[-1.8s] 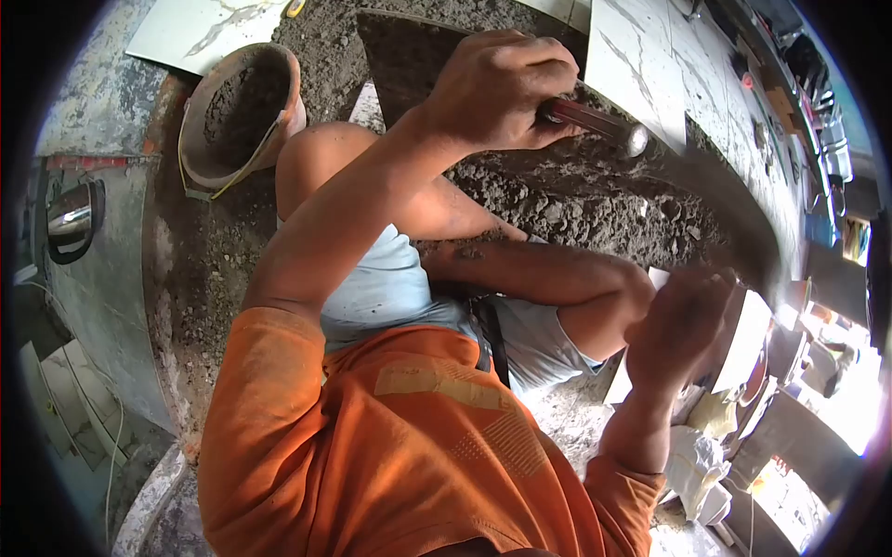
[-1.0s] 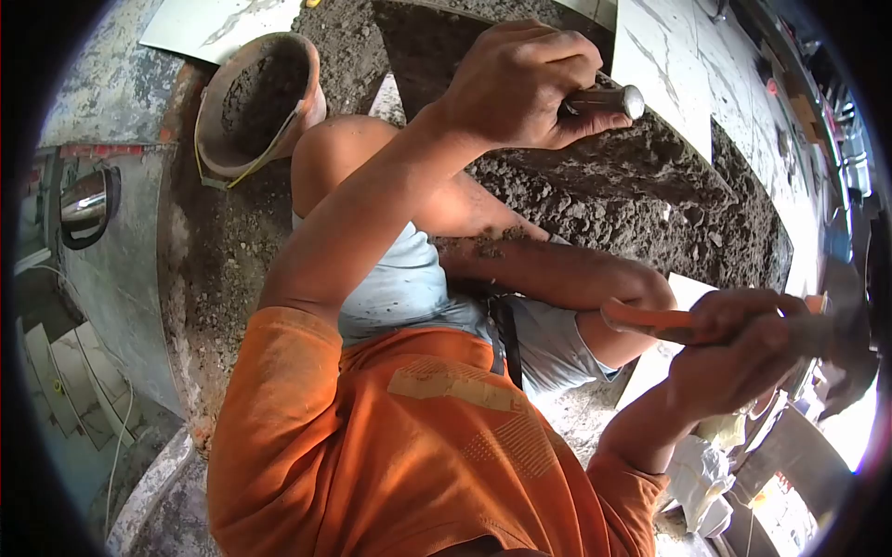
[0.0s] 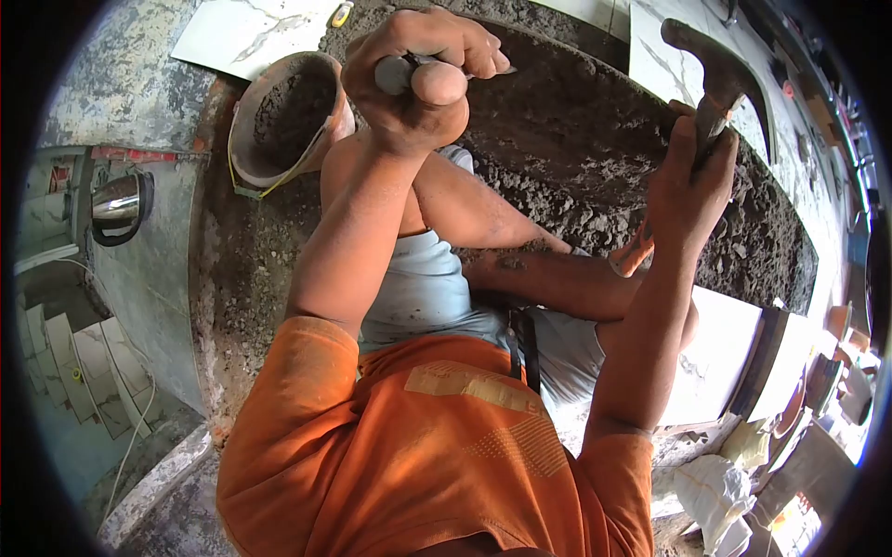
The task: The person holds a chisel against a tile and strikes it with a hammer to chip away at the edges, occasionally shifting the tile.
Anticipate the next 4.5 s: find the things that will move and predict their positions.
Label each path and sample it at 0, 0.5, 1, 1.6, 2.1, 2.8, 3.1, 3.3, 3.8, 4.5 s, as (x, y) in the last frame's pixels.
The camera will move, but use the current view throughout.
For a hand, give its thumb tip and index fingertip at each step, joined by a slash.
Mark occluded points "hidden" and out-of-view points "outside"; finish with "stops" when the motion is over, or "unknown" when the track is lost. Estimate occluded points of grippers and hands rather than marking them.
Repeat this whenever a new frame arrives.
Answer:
claw hammer with orange handle: (704, 132) (701, 126) (696, 120) (693, 100) outside (540, 49) (691, 2) (647, 92) (702, 102) (713, 130)
red steel chisel: (432, 72) (440, 103) (427, 68) (461, 9) (463, 26) (467, 48) (465, 54) (454, 52) (534, 78) (602, 113)
large mortar-backed tile: (557, 118) (544, 108) (535, 117) (531, 110) (500, 105) (512, 116) (547, 111) (552, 112) (624, 132) (630, 150)
left hand: (413, 107)/(453, 48) (507, 120)/(482, 73) (496, 41)/(457, 37) (508, 16)/(475, 25) (506, 27)/(472, 31) (497, 42)/(474, 48) (504, 42)/(474, 47) (506, 49)/(478, 48) (609, 120)/(541, 61) (618, 137)/(601, 101)
right hand: (685, 117)/(687, 115) (681, 114)/(687, 108) (673, 107)/(687, 111) (676, 93)/(691, 101) outside (557, 67)/(595, 59) (597, 60)/(625, 46) (627, 107)/(655, 118) (688, 95)/(696, 111) (702, 122)/(705, 132)

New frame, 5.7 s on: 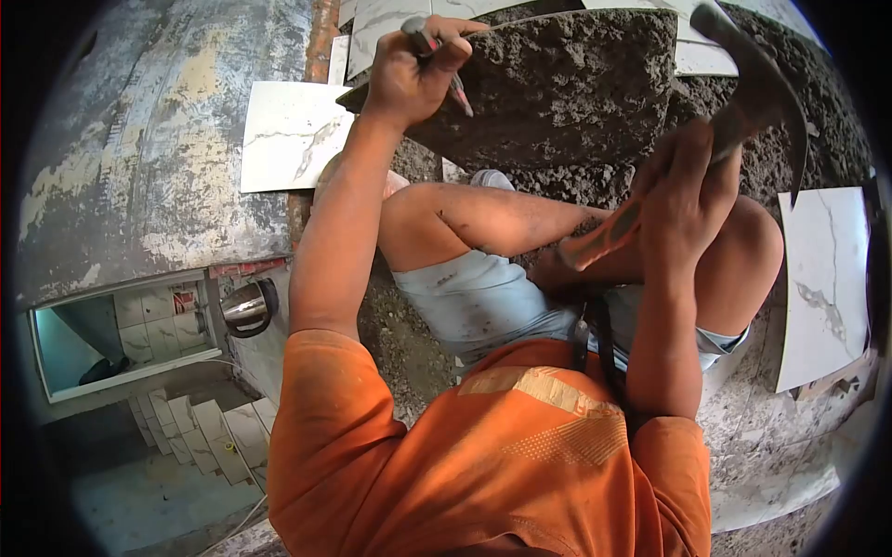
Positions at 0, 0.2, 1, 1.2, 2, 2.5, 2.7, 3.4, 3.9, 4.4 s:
claw hammer with orange handle: (711, 142) (684, 66) (566, 91) (574, 104) (589, 24) (588, 30) (589, 33) (579, 28) (558, 13) outside
red steel chisel: (442, 67) (434, 62) (433, 119) (404, 102) (298, 163) (310, 99) (322, 68) (422, 45) (457, 59) (367, 67)
large mortar-backed tile: (544, 91) (536, 95) (483, 106) (474, 108) (480, 118) (476, 119) (477, 121) (479, 116) (484, 111) (473, 110)
left hand: (474, 51)/(467, 53) (453, 36)/(454, 41) (467, 119)/(423, 108) (448, 104)/(420, 100) (269, 183)/(308, 142) (289, 68)/(333, 86) (327, 33)/(350, 70) (467, 57)/(443, 55) (500, 73)/(463, 61) (406, 70)/(415, 59)
right hand: (693, 121)/(674, 125) (657, 51)/(643, 47) (525, 97)/(538, 88) (537, 108)/(549, 100) (546, 26)/(587, 35) (549, 34)/(591, 46) (551, 37)/(590, 49) (548, 32)/(598, 46) (559, 35)/(586, 15) outside/(617, 14)

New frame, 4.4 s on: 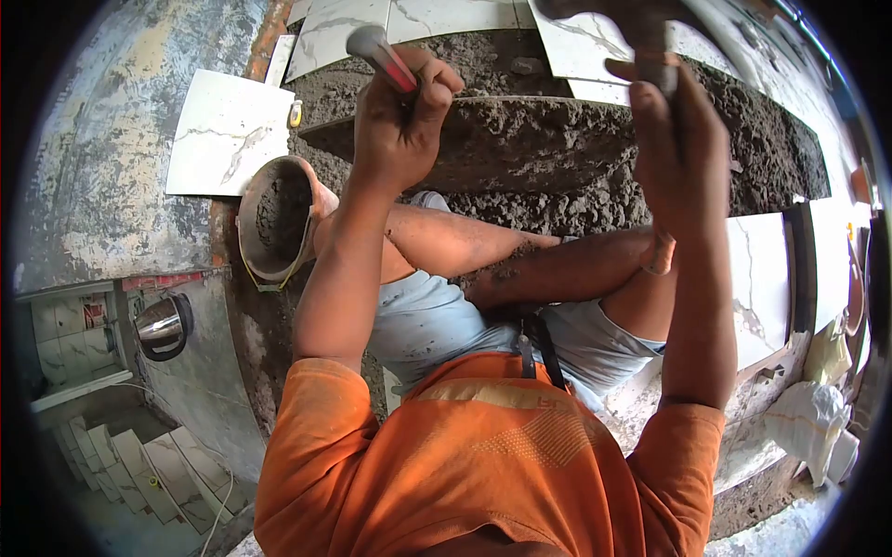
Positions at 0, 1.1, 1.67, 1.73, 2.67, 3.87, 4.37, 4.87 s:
claw hammer with orange handle: (655, 77) (621, 115) (698, 323) (666, 296) (613, 215) (622, 227) (602, 100) (591, 92)
red steel chisel: (397, 74) (484, 152) (505, 148) (504, 149) (493, 134) (498, 129) (312, 101) (344, 153)
large mortar-backed tile: (495, 143) (461, 130) (457, 141) (456, 144) (467, 145) (431, 153) (462, 140) (452, 145)
left hand: (451, 91)/(439, 79) (506, 147)/(458, 127) (496, 146)/(482, 123) (496, 148)/(481, 125) (494, 143)/(467, 132) (490, 123)/(478, 120) (351, 114)/(342, 106) (379, 134)/(368, 133)
right hand: (634, 83)/(639, 93) (603, 119)/(605, 113) (694, 326)/(674, 285) (663, 302)/(663, 266) (615, 236)/(619, 218) (617, 212)/(610, 222) (571, 88)/(576, 84) (560, 79)/(576, 72)

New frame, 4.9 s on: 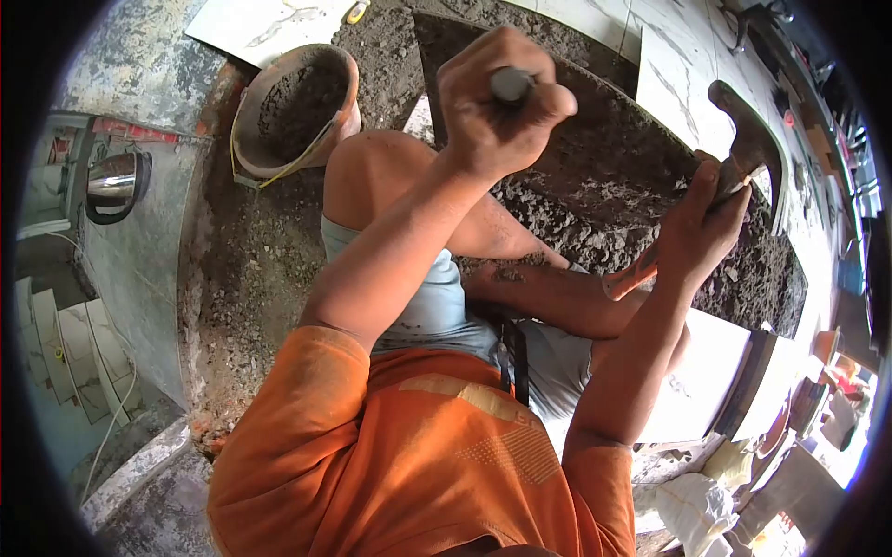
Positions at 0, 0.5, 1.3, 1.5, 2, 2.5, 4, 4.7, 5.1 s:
claw hammer with orange handle: (722, 188) (720, 188) (716, 193) (715, 194) (716, 169) (706, 197) (714, 191) (714, 133) (716, 144)
red steel chisel: (511, 86) (516, 117) (509, 142) (508, 149) (375, 265) (440, 323) (455, 111) (280, 196) (472, 34)
large mortar-backed tile: (564, 139) (554, 132) (568, 139) (582, 146) (558, 171) (550, 192) (565, 155) (567, 129) (563, 125)
left hand: (592, 105)/(546, 84) (574, 120)/(526, 121) (554, 141)/(528, 137) (550, 161)/(516, 149) (432, 258)/(399, 260) (477, 366)/(460, 347) (488, 93)/(475, 103) (278, 152)/(295, 158) outside
right hand: (711, 162)/(716, 160) (710, 163)/(716, 161) (704, 163)/(710, 169) (699, 167)/(708, 176) (699, 154)/(712, 166) (702, 173)/(714, 184) (700, 169)/(705, 178) (698, 114)/(708, 135) (700, 124)/(711, 134)

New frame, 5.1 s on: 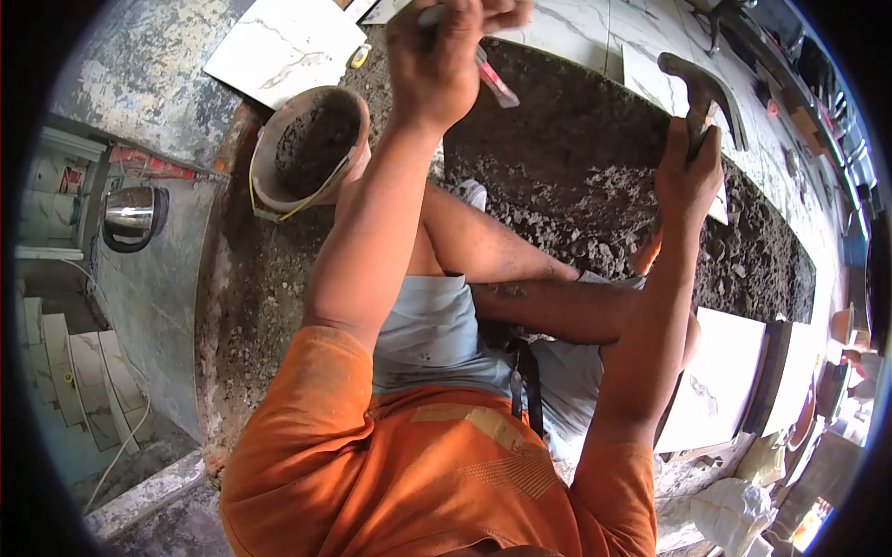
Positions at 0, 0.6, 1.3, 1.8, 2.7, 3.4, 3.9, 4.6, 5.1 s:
claw hammer with orange handle: (694, 132) (682, 89) (689, 101) (690, 103) (691, 106) (694, 110) (693, 108) (689, 102) (696, 80)
red steel chisel: (474, 58) (511, 22) (505, 17) (517, 4) outside (520, 18) (498, 58) (540, 40) (544, 53)
large mortar-backed tile: (557, 139) (560, 116) (558, 105) (559, 106) (556, 114) (563, 127) (568, 119) (579, 122) (578, 120)
left hand: outside/(494, 5) outside outside (546, 16)/(530, 21) outside outside/(534, 20) (523, 40)/(509, 67) (574, 64)/(550, 56) (571, 71)/(540, 63)
right hand: (675, 116)/(688, 125) (666, 76)/(677, 89) (670, 90)/(682, 105) (675, 92)/(686, 104) (675, 94)/(686, 107) (677, 96)/(688, 112) (678, 97)/(688, 112) (675, 90)/(686, 105) (681, 70)/(684, 84)

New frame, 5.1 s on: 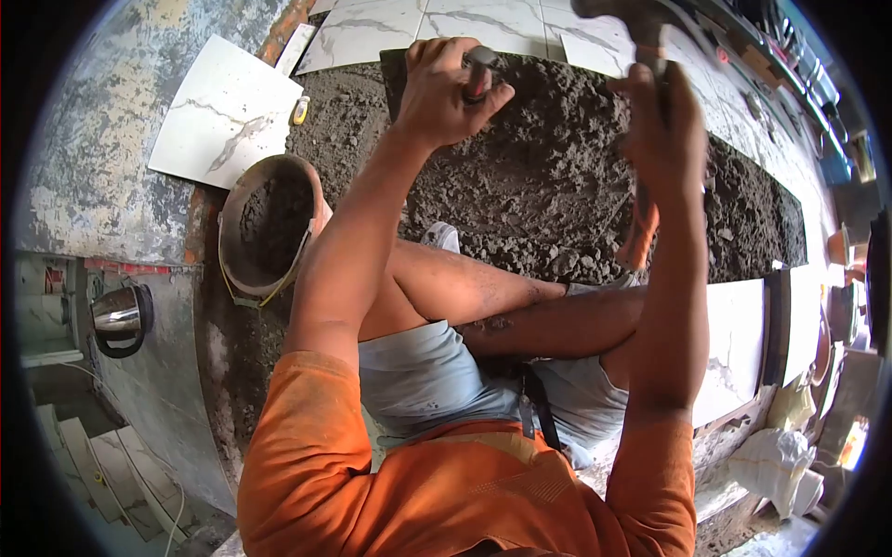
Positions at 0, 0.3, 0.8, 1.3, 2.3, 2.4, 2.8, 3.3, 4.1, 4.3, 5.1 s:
claw hammer with orange handle: (651, 77) (569, 106) (577, 163) (687, 117) (758, 157) hidden hidden (722, 273) (733, 228) (730, 196) (702, 176)
red steel chisel: (478, 81) (479, 92) (479, 108) (466, 133) (511, 159) (528, 157) (539, 170) (545, 180) (475, 137) (474, 131) (620, 194)
large mortar-backed tile: (530, 146) (522, 143) (517, 154) (548, 175) (498, 184) (466, 193) (471, 200) (469, 197) (550, 198) (559, 204) (553, 189)
left hand: (510, 96)/(476, 92) (511, 106)/(484, 90) (505, 120)/(479, 111) (500, 99)/(475, 114) (551, 138)/(507, 147) (549, 147)/(512, 141) (551, 158)/(514, 156) (558, 179)/(514, 173) (516, 122)/(514, 136) (518, 115)/(518, 128) (679, 211)/(631, 165)
right hand: (632, 71)/(638, 82) (574, 112)/(593, 94) (562, 178)/(579, 166) (670, 109)/(687, 119) (719, 193)/(710, 172) unknown

